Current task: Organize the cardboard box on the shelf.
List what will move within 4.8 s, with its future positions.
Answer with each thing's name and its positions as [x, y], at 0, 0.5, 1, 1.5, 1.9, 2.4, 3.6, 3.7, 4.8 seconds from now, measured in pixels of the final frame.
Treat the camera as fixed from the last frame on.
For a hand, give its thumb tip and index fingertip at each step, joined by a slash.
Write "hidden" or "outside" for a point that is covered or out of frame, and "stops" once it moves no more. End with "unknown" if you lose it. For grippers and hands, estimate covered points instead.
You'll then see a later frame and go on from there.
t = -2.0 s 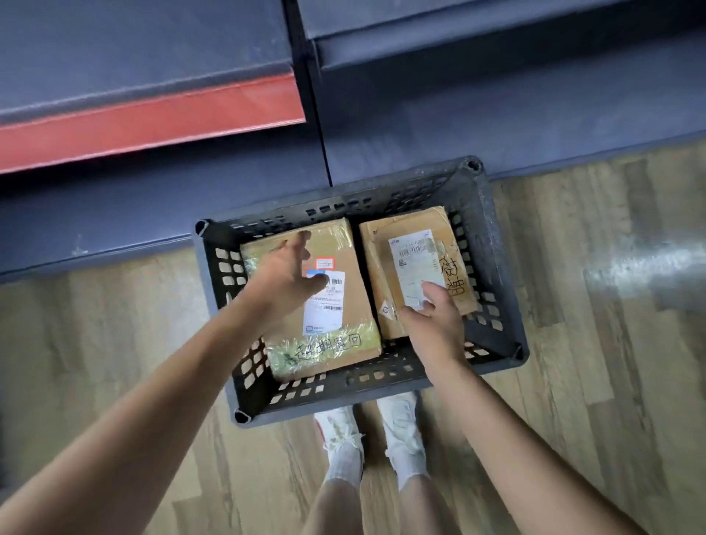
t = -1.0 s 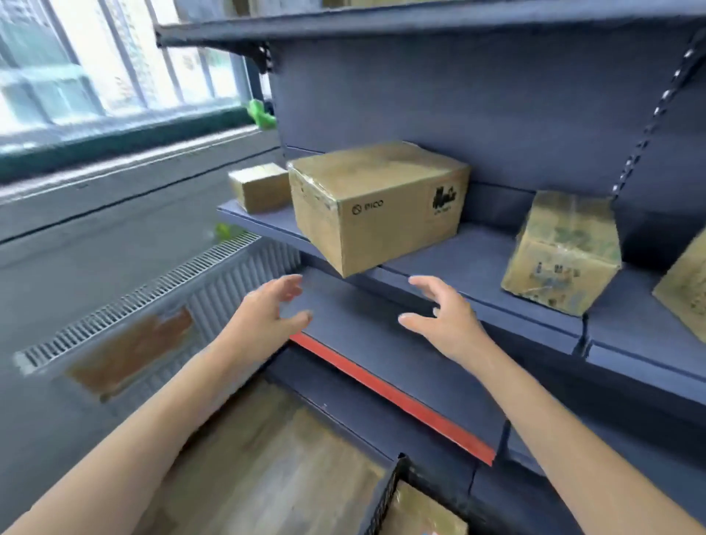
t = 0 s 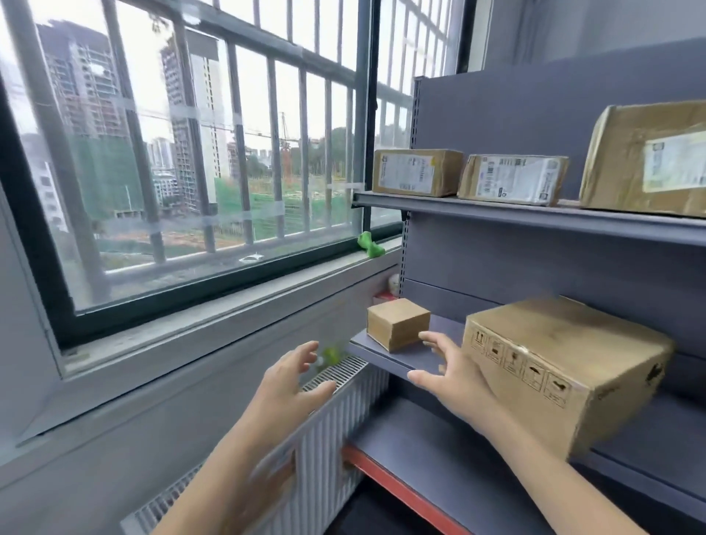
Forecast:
small cardboard box with white and blue label: [398, 324] [398, 324] [396, 325] [404, 328] [403, 324] [412, 329] [413, 332] [409, 336] [410, 327]
left hand: [334, 377]/[320, 334] [348, 324]/[338, 297] [367, 312]/[365, 289] [377, 316]/[378, 309] [385, 310]/[394, 302] [390, 296]/[403, 285] [382, 309]/[395, 301] [383, 308]/[393, 299] [390, 331]/[389, 307]
right hand: [406, 372]/[412, 332] [403, 334]/[411, 310] [398, 324]/[412, 307] [393, 327]/[405, 318] [398, 331]/[403, 327] [407, 315]/[424, 303] [423, 321]/[423, 326] [429, 323]/[426, 328] [418, 350]/[423, 337]

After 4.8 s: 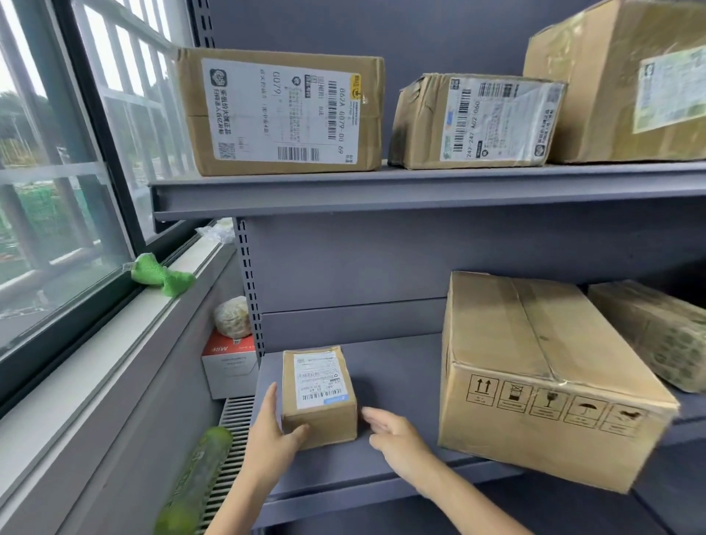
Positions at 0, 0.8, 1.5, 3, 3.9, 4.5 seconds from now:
large PICO cardboard box: [546, 375] [546, 375] [526, 375] [485, 320] [529, 346] [525, 385]
left hand: [304, 430]/[275, 383] [414, 392]/[390, 342] [474, 429]/[440, 392] [457, 385]/[408, 348] [490, 398]/[469, 358] [477, 381]/[480, 364]
right hand: [375, 440]/[361, 407] [528, 372]/[504, 348] [620, 450]/[618, 399] [571, 354]/[572, 324] [629, 377]/[637, 340] [605, 379]/[595, 357]

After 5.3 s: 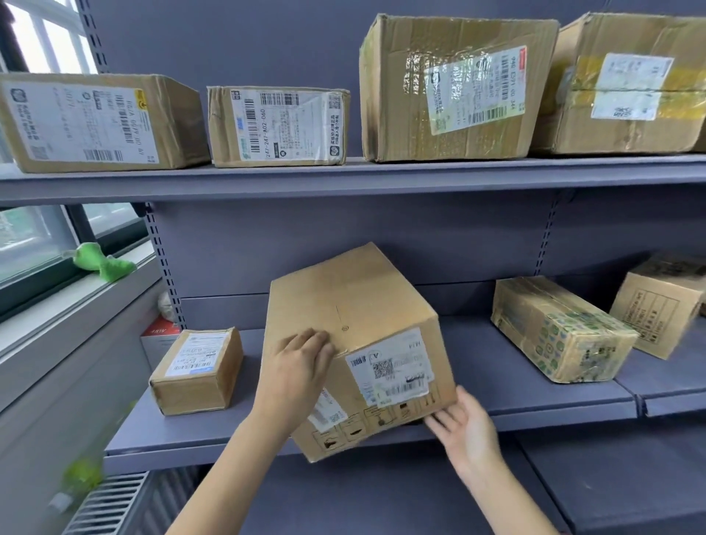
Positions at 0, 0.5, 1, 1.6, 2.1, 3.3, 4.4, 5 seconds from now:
large PICO cardboard box: [355, 351] [357, 356] [362, 358] [347, 346] [328, 359] [325, 349] stops
left hand: [330, 338]/[327, 330] [330, 309]/[311, 288] [387, 322]/[369, 298] [287, 339]/[270, 311] [280, 376]/[238, 330] [312, 442]/[271, 401] [575, 401]/[549, 356] [576, 362]/[548, 335]
right hand: [451, 389]/[436, 384] [427, 316]/[434, 278] [409, 421]/[394, 433] [404, 340]/[426, 303] [374, 388]/[402, 336] [470, 422]/[475, 388] [690, 445]/[688, 404] [627, 366]/[632, 346]

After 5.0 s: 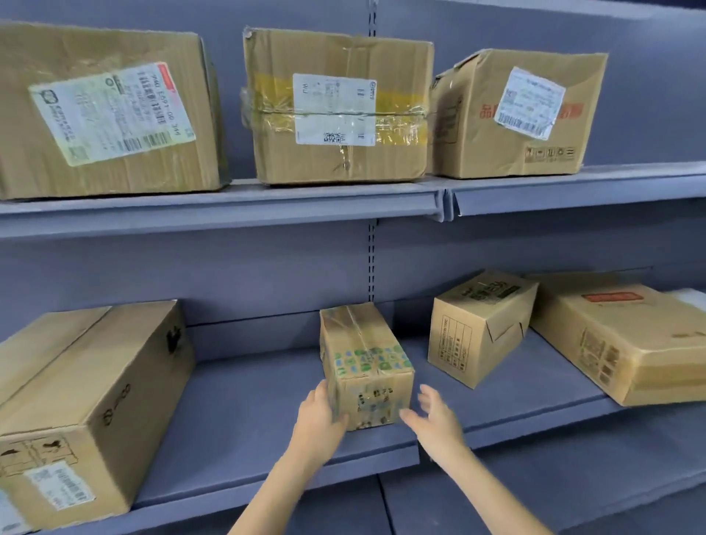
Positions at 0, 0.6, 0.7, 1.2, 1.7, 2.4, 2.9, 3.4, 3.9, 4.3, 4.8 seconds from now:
cardboard box with green patterned tape: [365, 365] [348, 354] [343, 389] [336, 386] [302, 336] [311, 406] [292, 426] [282, 408] [263, 436] [255, 444] [272, 433]
left hand: [344, 409]/[329, 376] [323, 348]/[338, 334] [312, 345]/[328, 337] [321, 417]/[316, 410] [278, 379]/[284, 380] [258, 419]/[251, 383] [237, 424]/[243, 438] [268, 458]/[237, 442] [233, 405]/[178, 360] [212, 422]/[145, 400] [219, 428]/[169, 410]
right hand: [397, 408]/[417, 381] [378, 372]/[387, 325] [368, 362]/[377, 317] [347, 431]/[360, 401] [343, 415]/[359, 362] [324, 419]/[328, 375] [291, 466]/[298, 417] [309, 482]/[313, 415] [317, 463]/[312, 419] [329, 439]/[321, 438] [342, 408]/[350, 416]

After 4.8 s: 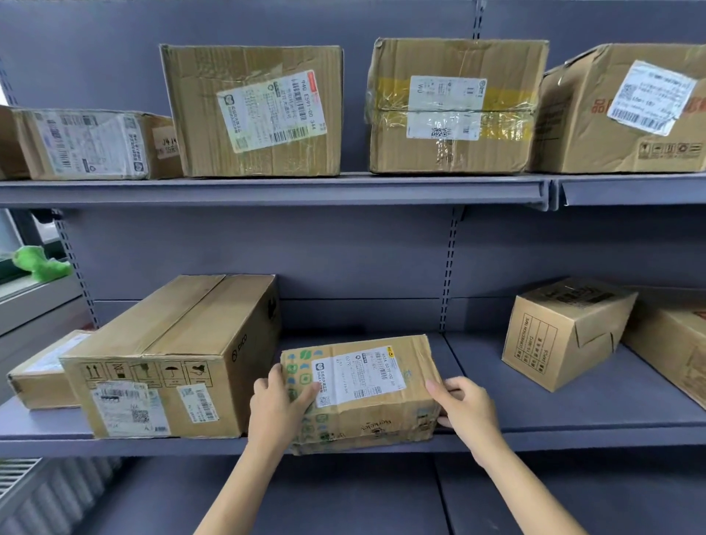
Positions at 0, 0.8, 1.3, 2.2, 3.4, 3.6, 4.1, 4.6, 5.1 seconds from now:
cardboard box with green patterned tape: [360, 394] [352, 363] [346, 353] [340, 349] stops
BoBo cardboard box with black print and handwriting: [568, 331] [568, 331] [568, 331] [568, 331] [568, 331] [568, 331] [571, 330] [543, 325] [546, 372]
left hand: [318, 380]/[277, 360] [293, 376]/[270, 334] [299, 358]/[282, 328] [345, 406]/[315, 368] [549, 388]/[519, 349] [565, 359]/[534, 328] [562, 308]/[548, 316] [525, 339]/[504, 315] [508, 354]/[486, 358]
right hand: [426, 381]/[432, 391] [410, 393]/[415, 373] [386, 379]/[402, 342] [485, 415]/[476, 387] [659, 414]/[644, 388] [663, 376]/[648, 354] [622, 290]/[622, 277] [614, 342]/[610, 318] [632, 343]/[621, 360]

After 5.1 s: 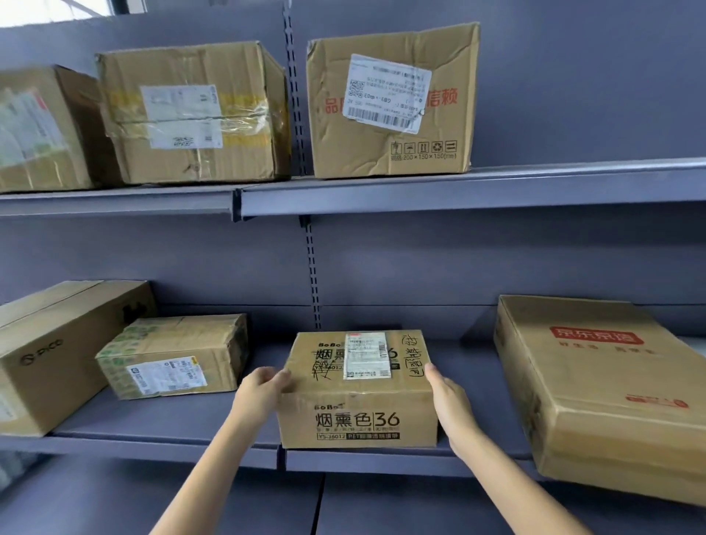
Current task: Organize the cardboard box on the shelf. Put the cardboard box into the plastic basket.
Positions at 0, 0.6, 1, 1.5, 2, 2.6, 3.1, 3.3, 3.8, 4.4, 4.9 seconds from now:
BoBo cardboard box with black print and handwriting: [356, 388] [359, 368] [356, 380] [359, 393] [300, 367] [276, 408] [283, 497] outside outside outside outside
left hand: [288, 368]/[280, 371] [292, 398]/[285, 380] [283, 381]/[251, 352] [318, 349]/[306, 330] [231, 378]/[219, 347] [203, 430]/[200, 407] [207, 528]/[207, 497] outside outside outside outside
right hand: [427, 362]/[415, 380] [415, 419]/[419, 380] [413, 433]/[422, 405] [391, 453]/[396, 457] [315, 416]/[323, 375] [278, 434]/[307, 380] [280, 528]/[323, 463] outside/[319, 531] outside outside outside

